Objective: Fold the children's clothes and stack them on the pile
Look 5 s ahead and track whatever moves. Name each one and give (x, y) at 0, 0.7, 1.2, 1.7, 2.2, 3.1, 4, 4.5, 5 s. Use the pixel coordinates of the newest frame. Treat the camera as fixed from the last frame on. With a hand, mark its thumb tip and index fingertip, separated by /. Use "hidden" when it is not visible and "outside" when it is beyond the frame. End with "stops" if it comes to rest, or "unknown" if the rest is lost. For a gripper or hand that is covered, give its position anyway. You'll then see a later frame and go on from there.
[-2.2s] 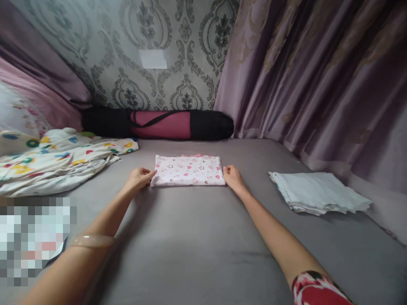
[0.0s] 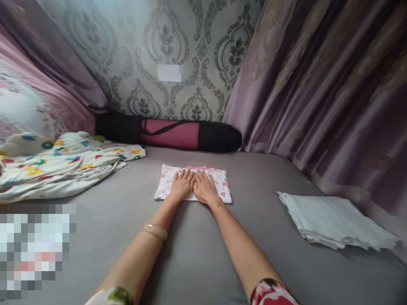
left hand: (193, 180)/(194, 173) (191, 179)/(188, 171) (184, 177)/(179, 170) (179, 174)/(174, 168) (173, 175)/(168, 169) (177, 177)/(175, 171) (164, 173)/(168, 167) (158, 172)/(161, 165) (163, 171)/(167, 164)
right hand: (195, 183)/(195, 173) (200, 181)/(202, 172) (204, 179)/(207, 171) (209, 178)/(213, 170) (217, 176)/(221, 170) (210, 177)/(214, 170) (187, 173)/(191, 166) (171, 174)/(175, 165) (167, 179)/(170, 170)

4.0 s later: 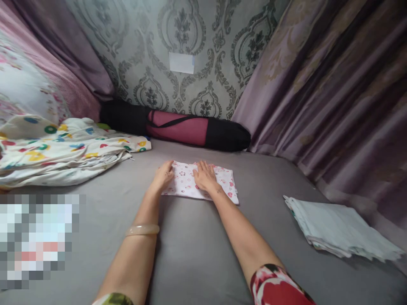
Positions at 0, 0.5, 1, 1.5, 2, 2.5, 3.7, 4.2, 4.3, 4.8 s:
white baby top with pink print and pink collar: (198, 181) (198, 181) (198, 181) (198, 181) (198, 181) (198, 181) (200, 182) (204, 179) (205, 176) (211, 190)
left hand: (171, 168)/(175, 162) (165, 166)/(168, 159) (170, 166)/(174, 159) (195, 177)/(195, 171) (188, 173)/(184, 166) (184, 171)/(179, 166) (185, 169)/(185, 167) (182, 166)/(182, 165) (181, 164)/(181, 163) (172, 188)/(173, 185)
right hand: (194, 170)/(198, 163) (178, 170)/(182, 161) (175, 175)/(177, 165) (197, 182)/(198, 172) (212, 178)/(216, 170) (220, 177)/(225, 170) (227, 173)/(231, 165) (231, 167)/(234, 159) (235, 164)/(238, 156) (247, 196)/(241, 183)

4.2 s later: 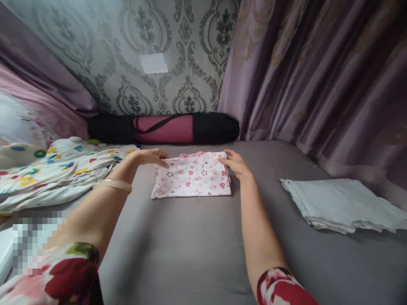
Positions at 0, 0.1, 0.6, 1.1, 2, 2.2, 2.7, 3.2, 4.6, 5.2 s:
white baby top with pink print and pink collar: (191, 175) (191, 173) (192, 186) (191, 210) stops
left hand: (168, 167)/(170, 165) (165, 164)/(166, 164) (154, 190)/(157, 186) (143, 232)/(162, 225) (193, 234)/(193, 202) (192, 221)/(194, 200) (188, 199)/(191, 188) (183, 201)/(181, 188) (158, 200)/(162, 192) (149, 194)/(157, 189)
right hand: (218, 159)/(222, 150) (220, 155)/(223, 147) (229, 186)/(224, 173) (244, 229)/(219, 226) (196, 217)/(198, 197) (196, 212)/(197, 196) (192, 201)/(193, 188) (200, 202)/(203, 188) (188, 205)/(192, 190) (176, 212)/(181, 195)

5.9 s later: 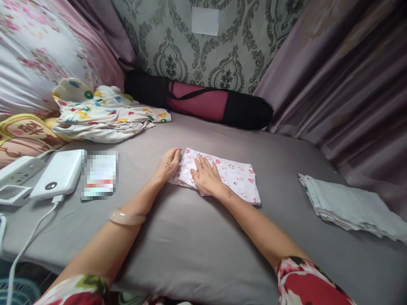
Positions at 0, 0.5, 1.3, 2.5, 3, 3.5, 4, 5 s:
white baby top with pink print and pink collar: (216, 176) (216, 176) (216, 176) (216, 176) (217, 177) (215, 177) (238, 175) (364, 198)
left hand: (180, 151)/(184, 151) (180, 151)/(184, 150) (197, 169)/(198, 162) (194, 167)/(192, 158) (187, 162)/(181, 152) (188, 166)/(179, 170) (221, 152)/(210, 151) unknown
right hand: (192, 169)/(195, 159) (179, 160)/(184, 150) (205, 166)/(208, 157) (239, 174)/(244, 166) (254, 179)/(251, 176) (250, 183)/(258, 188) (267, 188)/(269, 190) outside

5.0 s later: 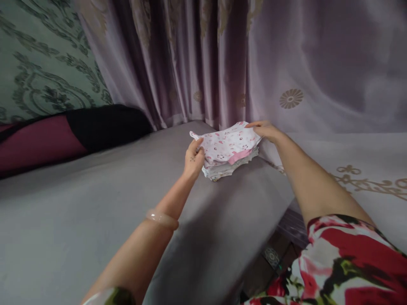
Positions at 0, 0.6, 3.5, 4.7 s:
white baby top with pink print and pink collar: (227, 145) (224, 151) (199, 158) (199, 158)
right hand: (254, 130)/(246, 127) (252, 138)/(245, 136) (162, 200)/(163, 195) (151, 199)/(151, 199)

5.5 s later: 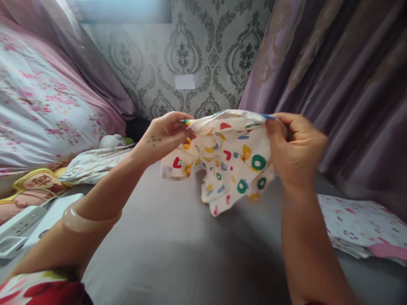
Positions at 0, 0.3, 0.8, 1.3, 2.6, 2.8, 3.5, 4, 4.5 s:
cream collared shirt with colorful shapes: (223, 159) (226, 173) (217, 199) (217, 199) (216, 196) (216, 195) (217, 197) (212, 187) (206, 153)
left hand: (189, 132)/(189, 120) (181, 151)/(175, 158) (196, 163)/(198, 169) (202, 170)/(199, 171) (202, 167)/(199, 168) (197, 163)/(194, 164) (196, 161)/(197, 170) (194, 157)/(191, 159) (171, 114)/(170, 117)
right hand: (269, 121)/(265, 121) (260, 138)/(257, 141) (239, 178)/(239, 179) (244, 182)/(242, 178) (244, 173)/(240, 173) (244, 173)/(241, 175) (238, 170)/(239, 176) (238, 163)/(238, 166) (263, 130)/(259, 129)

